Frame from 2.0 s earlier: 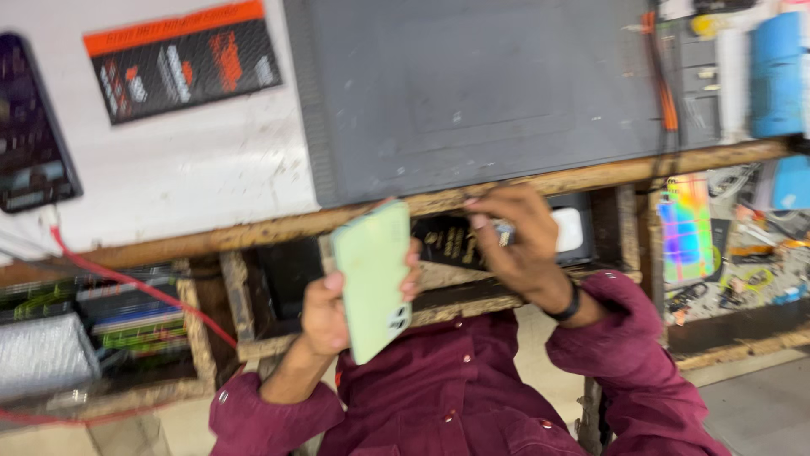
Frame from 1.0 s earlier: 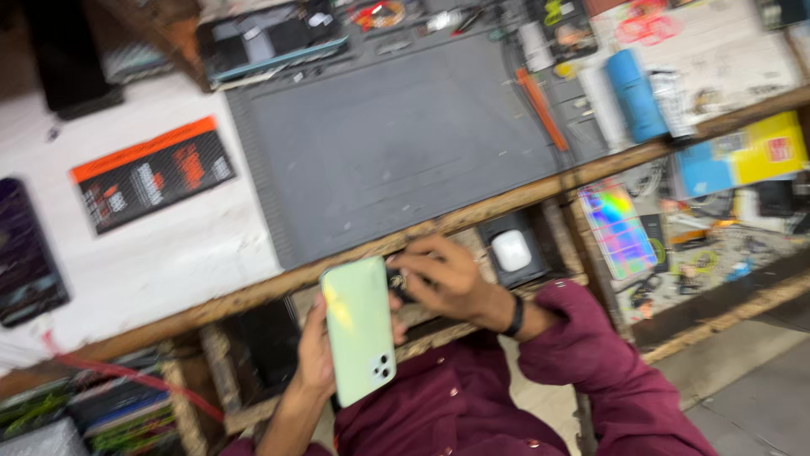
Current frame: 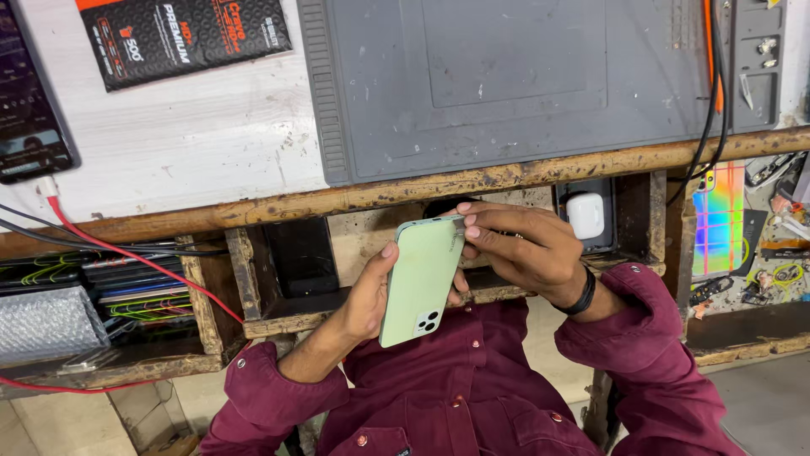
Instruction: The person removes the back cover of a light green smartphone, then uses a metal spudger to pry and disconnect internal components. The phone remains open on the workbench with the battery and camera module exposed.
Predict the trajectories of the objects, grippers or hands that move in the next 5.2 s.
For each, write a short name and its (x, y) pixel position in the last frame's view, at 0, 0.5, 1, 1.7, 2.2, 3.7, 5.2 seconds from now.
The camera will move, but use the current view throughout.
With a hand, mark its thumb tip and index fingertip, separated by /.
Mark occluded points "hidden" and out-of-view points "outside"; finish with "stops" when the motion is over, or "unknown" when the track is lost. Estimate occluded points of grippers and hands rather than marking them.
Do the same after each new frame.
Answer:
left hand: (390, 240)/(458, 251) (389, 243)/(459, 250) (388, 241)/(459, 247) (407, 245)/(471, 274) (407, 243)/(470, 280) (413, 237)/(470, 285) (411, 235)/(472, 254)
right hand: (467, 238)/(469, 228) (473, 232)/(472, 230) (472, 232)/(474, 218) (458, 237)/(465, 224) (466, 243)/(468, 235) (464, 237)/(468, 226) (474, 237)/(476, 207)

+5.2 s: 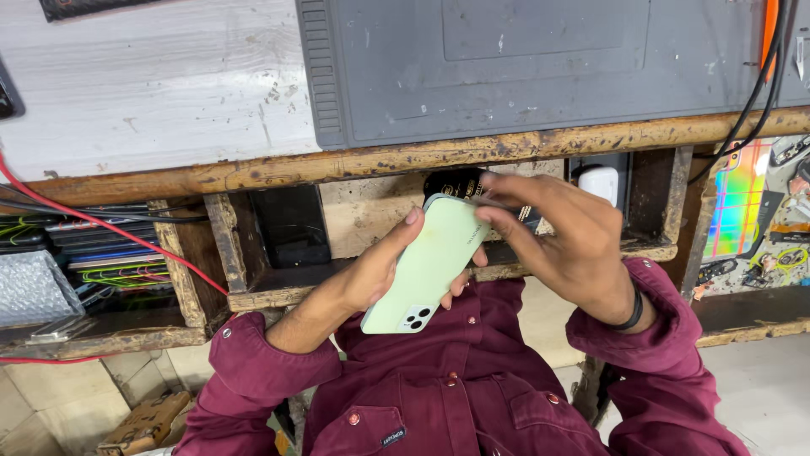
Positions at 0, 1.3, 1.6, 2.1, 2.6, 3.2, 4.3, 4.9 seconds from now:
light green smartphone: (425, 265) (425, 270) (426, 270) (426, 277) (427, 281) (425, 283) (424, 284) (416, 284)
light green phone back cover: (425, 266) (425, 272) (426, 271) (426, 279) (429, 286) (426, 288) (427, 290) (419, 293)
small metal prying blade: (475, 200) hidden hidden (458, 215) (460, 235) (460, 236) (471, 242) hidden
left hand: (412, 206)/(478, 230) (424, 211)/(474, 271) (425, 211)/(474, 260) (434, 218)/(474, 274) (445, 240)/(491, 246) (448, 237)/(486, 256) (454, 248)/(487, 266) (451, 246)/(486, 256)
right hand: (485, 214)/(490, 180) (479, 211)/(478, 193) (478, 212)/(479, 195) (483, 220)/(476, 200) (486, 246)/(478, 234) (492, 246)/(482, 235) (493, 253)/(498, 245) (497, 272)/(494, 260)

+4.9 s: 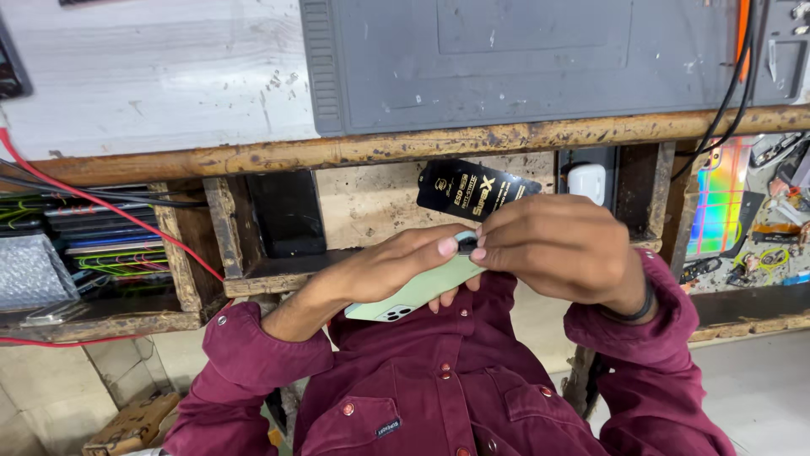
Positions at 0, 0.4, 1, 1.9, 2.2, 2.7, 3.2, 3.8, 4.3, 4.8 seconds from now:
light green smartphone: (415, 277) (424, 273) (415, 268) outside outside outside outside outside outside outside
light green phone back cover: (418, 285) (426, 280) (413, 283) (410, 0) (410, 21) (435, 3) (454, 6) (438, 23) outside (439, 1)
left hand: (450, 239)/(484, 251) (445, 243)/(492, 242) (443, 220)/(477, 241) outside outside outside outside outside outside outside
right hand: (494, 264)/(492, 250) (514, 204)/(503, 180) (467, 263)/(478, 260) outside outside (457, 3)/outside outside (459, 8)/outside (400, 66)/(424, 20) (398, 62)/(403, 30)

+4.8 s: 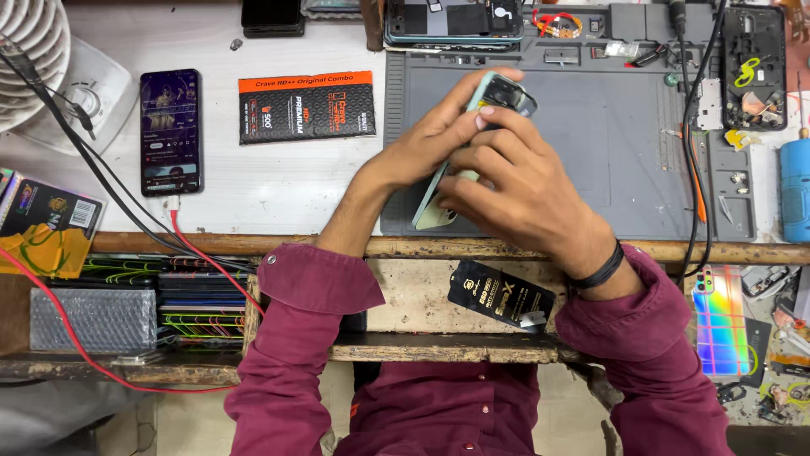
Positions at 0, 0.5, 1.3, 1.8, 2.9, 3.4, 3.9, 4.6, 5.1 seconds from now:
light green smartphone: (468, 149) (473, 148) (467, 147) (467, 147) (427, 170) (425, 171) (412, 168) (413, 172) (421, 190)
light green phone back cover: (468, 171) (481, 161) (475, 164) (496, 167) (455, 173) (457, 173) (440, 164) (438, 169) (437, 192)
left hand: (484, 113)/(511, 81) (492, 122)/(522, 77) (482, 116)/(511, 71) (478, 120)/(501, 76) (437, 204)/(421, 95) (425, 203)/(417, 99) (417, 186)/(412, 107) (419, 186)/(412, 108) (425, 185)/(423, 134)
right hand: (446, 197)/(450, 182) (435, 217)/(455, 199) (427, 220)/(436, 205) (443, 232)/(465, 224) (469, 237)/(465, 177) (465, 228)/(463, 183) (460, 241)/(452, 188) (470, 232)/(463, 194) (515, 246)/(504, 202)

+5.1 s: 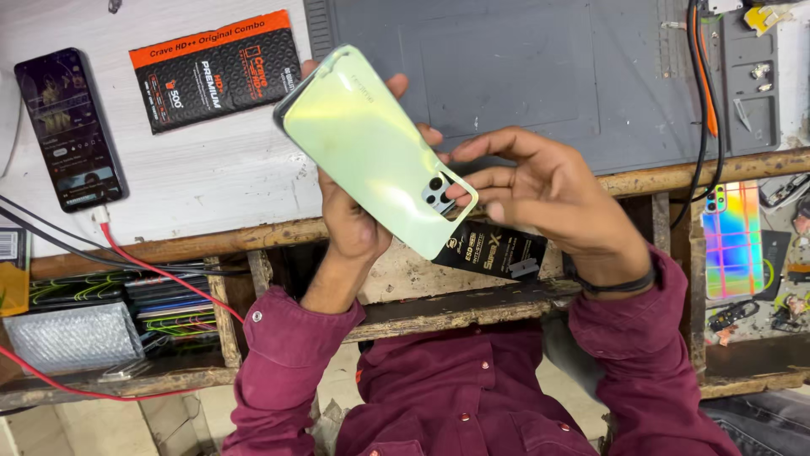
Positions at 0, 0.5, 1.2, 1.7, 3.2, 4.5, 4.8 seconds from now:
light green smartphone: (361, 149) (379, 162) (398, 173) (398, 175) (421, 225) (377, 199) (389, 168)
light green phone back cover: (377, 152) (400, 174) (421, 190) (423, 194) (435, 243) (382, 192) (393, 164)
left hand: (360, 146)/(353, 75) (374, 177)/(327, 99) (399, 182)/(365, 106) (393, 176)/(378, 107) (417, 223)/(413, 160) (417, 153)/(420, 133) (422, 229)/(419, 109)
right hand: (475, 209)/(460, 152) (465, 186)/(464, 174) (457, 189)/(465, 202) (466, 192)/(481, 204) (459, 219)/(454, 210) (462, 211)/(451, 189) (454, 212)/(438, 187)

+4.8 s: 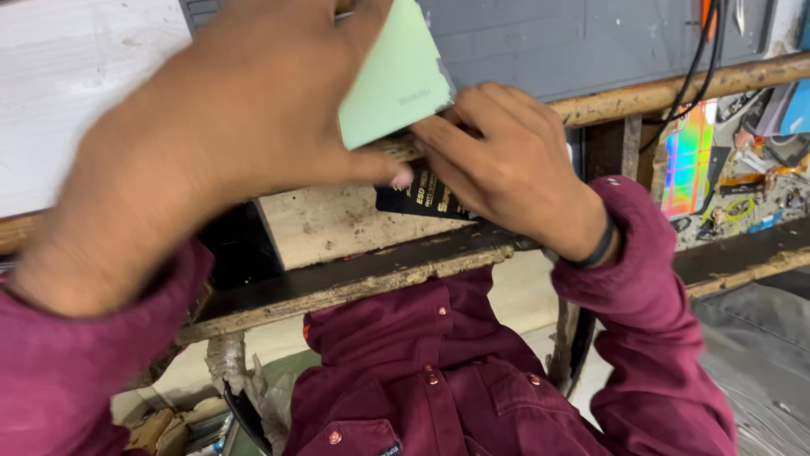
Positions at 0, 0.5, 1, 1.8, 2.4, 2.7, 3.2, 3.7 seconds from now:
light green smartphone: (342, 89) (314, 87) (330, 71) (341, 73) (321, 69) (324, 59) (334, 61) (340, 55)
light green phone back cover: (348, 82) (313, 80) (330, 75) (341, 73) (321, 69) (324, 59) (334, 61) (340, 55)
small metal prying blade: hidden hidden hidden (430, 79) (416, 74) (418, 66) (420, 59) (433, 51)
left hand: (394, 176)/outside (373, 136)/(365, 1) (354, 158)/(377, 26) (351, 141)/(366, 17) (319, 125)/(349, 8) (317, 113)/outside (321, 117)/outside (326, 101)/outside
right hand: (431, 148)/(413, 115) (499, 218)/(492, 208) (534, 71)/(514, 54) (478, 55)/(472, 25) (489, 80)/(453, 40) (500, 78)/(454, 43) (490, 73)/(455, 38) (483, 75)/(458, 41)

